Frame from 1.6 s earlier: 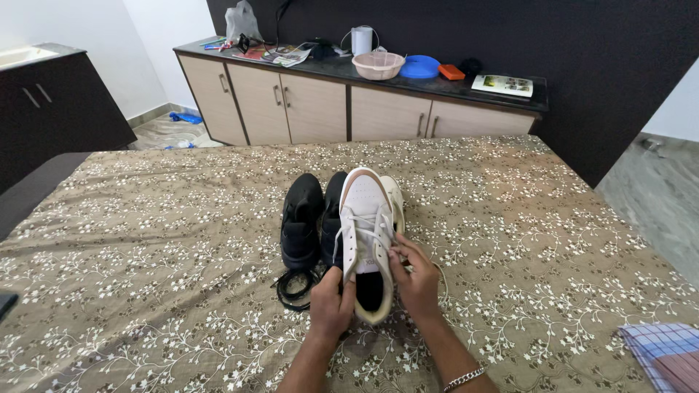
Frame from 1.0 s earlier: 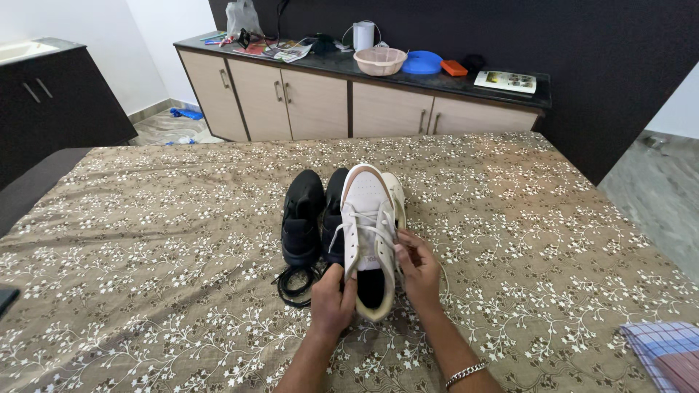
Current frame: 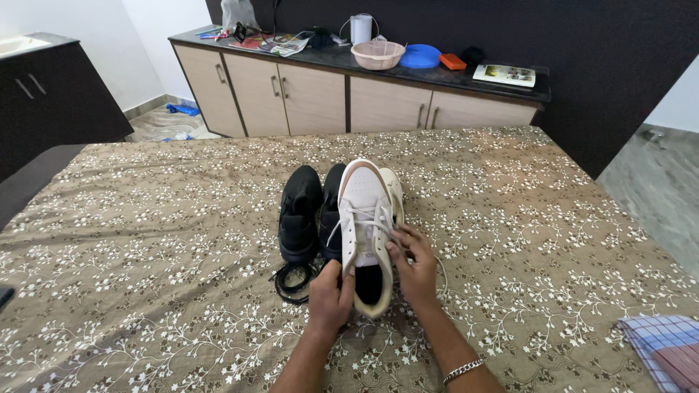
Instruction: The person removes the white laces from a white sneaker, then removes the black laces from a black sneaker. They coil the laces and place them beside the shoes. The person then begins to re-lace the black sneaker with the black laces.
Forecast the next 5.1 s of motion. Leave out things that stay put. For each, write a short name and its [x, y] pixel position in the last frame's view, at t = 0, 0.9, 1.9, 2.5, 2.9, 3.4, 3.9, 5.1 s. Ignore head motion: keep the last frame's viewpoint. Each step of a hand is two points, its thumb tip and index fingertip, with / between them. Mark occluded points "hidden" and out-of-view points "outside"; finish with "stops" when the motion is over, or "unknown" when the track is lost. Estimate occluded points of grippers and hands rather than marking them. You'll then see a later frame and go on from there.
white shoelace: [371, 224] [375, 230] [373, 227] [375, 224] [377, 227] [375, 224] [388, 229] [420, 250]
right hand: [390, 245]/[391, 234] [400, 242]/[396, 242] [395, 241]/[394, 236] [396, 241]/[395, 231] [405, 242]/[399, 237] [392, 244]/[393, 233] [418, 239]/[409, 237] [416, 237]/[413, 236]

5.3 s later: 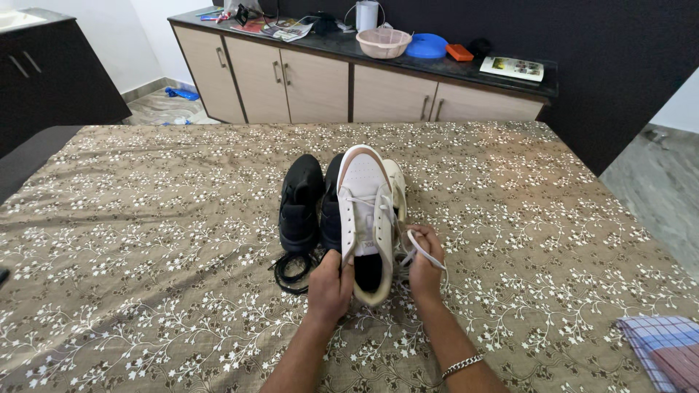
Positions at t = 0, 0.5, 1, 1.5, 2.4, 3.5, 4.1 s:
white shoelace: [418, 247] [400, 269] [369, 208] [370, 206] [359, 210] [357, 216] [365, 213]
left hand: [349, 259]/[341, 268] [349, 262]/[337, 261] [367, 217]/[367, 202] [369, 219]/[369, 206] [337, 218]/[335, 207] [337, 226]/[340, 226] [360, 220]/[348, 214]
right hand: [419, 236]/[408, 233] [414, 237]/[417, 244] [383, 252]/[394, 255] [381, 251]/[393, 256] stops

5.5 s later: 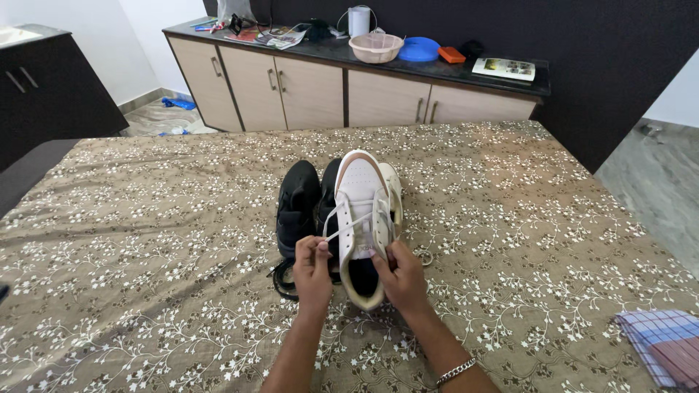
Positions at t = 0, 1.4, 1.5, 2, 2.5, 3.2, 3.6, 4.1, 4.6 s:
left hand: [323, 242]/[324, 241] [321, 240]/[326, 236] [324, 243]/[330, 239] [316, 242]/[321, 243] [320, 242]/[328, 245] [314, 242]/[320, 243] [311, 236]/[322, 237] [338, 246]/[333, 230] [331, 245]/[329, 233]

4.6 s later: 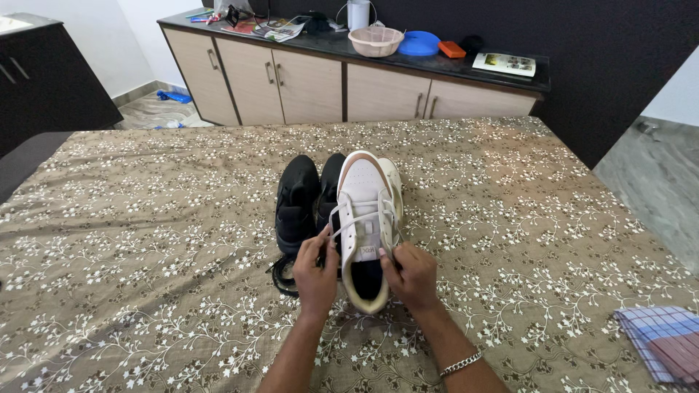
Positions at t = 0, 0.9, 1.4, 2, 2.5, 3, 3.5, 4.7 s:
white shoelace: [349, 223] [349, 226] [336, 229] [349, 226] [343, 226] [347, 226] [339, 226] [341, 223]
left hand: [331, 243]/[329, 230] [331, 243]/[336, 243] [298, 245]/[304, 245] [337, 246]/[341, 240] [320, 241]/[329, 247] [335, 246]/[339, 242] [307, 241]/[316, 243] [319, 237]/[325, 239]

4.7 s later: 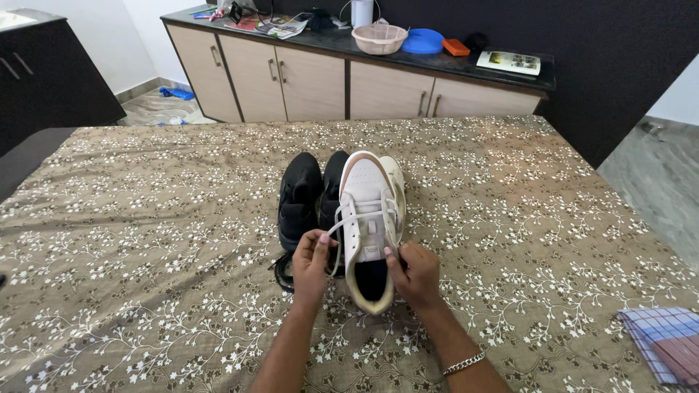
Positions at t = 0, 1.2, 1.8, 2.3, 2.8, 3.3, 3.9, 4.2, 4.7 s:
white sneaker with tan trim: [368, 231] [371, 244] [371, 245] [372, 246] [371, 245] [372, 245] [370, 244] [367, 242] [369, 235]
white shoelace: [345, 222] [340, 229] [336, 230] [345, 239] [324, 265] [326, 266] [278, 276] stops
left hand: [323, 235]/[329, 238] [294, 238]/[309, 239] [268, 237]/[281, 241] [331, 239]/[315, 245] [305, 234]/[293, 230] [301, 241]/[281, 240] [362, 270]/[342, 269] [347, 256]/[341, 256] [352, 253]/[343, 259]
right hand: [388, 252]/[404, 264] [392, 264]/[405, 270] [391, 264]/[407, 270] [393, 262]/[404, 270] [392, 263]/[407, 270] [392, 264]/[406, 269] [390, 260]/[405, 267] [391, 259]/[404, 267] [381, 245]/[389, 246]

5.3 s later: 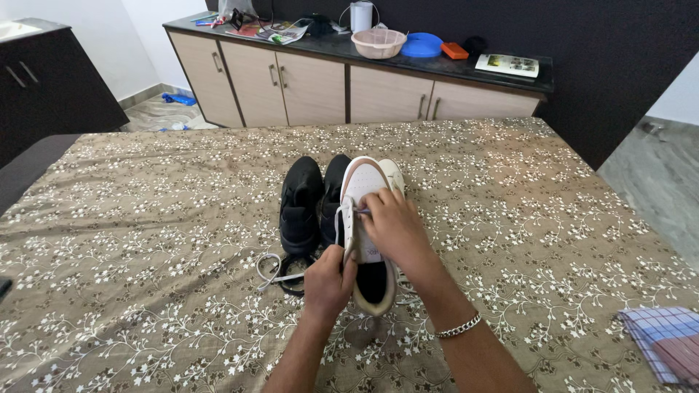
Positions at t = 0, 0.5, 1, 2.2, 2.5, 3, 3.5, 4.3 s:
white shoelace: [336, 229] [336, 227] [335, 225] [361, 211] [363, 212] stops
right hand: [359, 215]/[362, 207] [359, 218]/[365, 208] [359, 220]/[363, 213] [392, 219]/[392, 216] [397, 227]/[390, 230] [391, 231]/[386, 238] [404, 224]/[411, 227] [400, 230]/[397, 231]

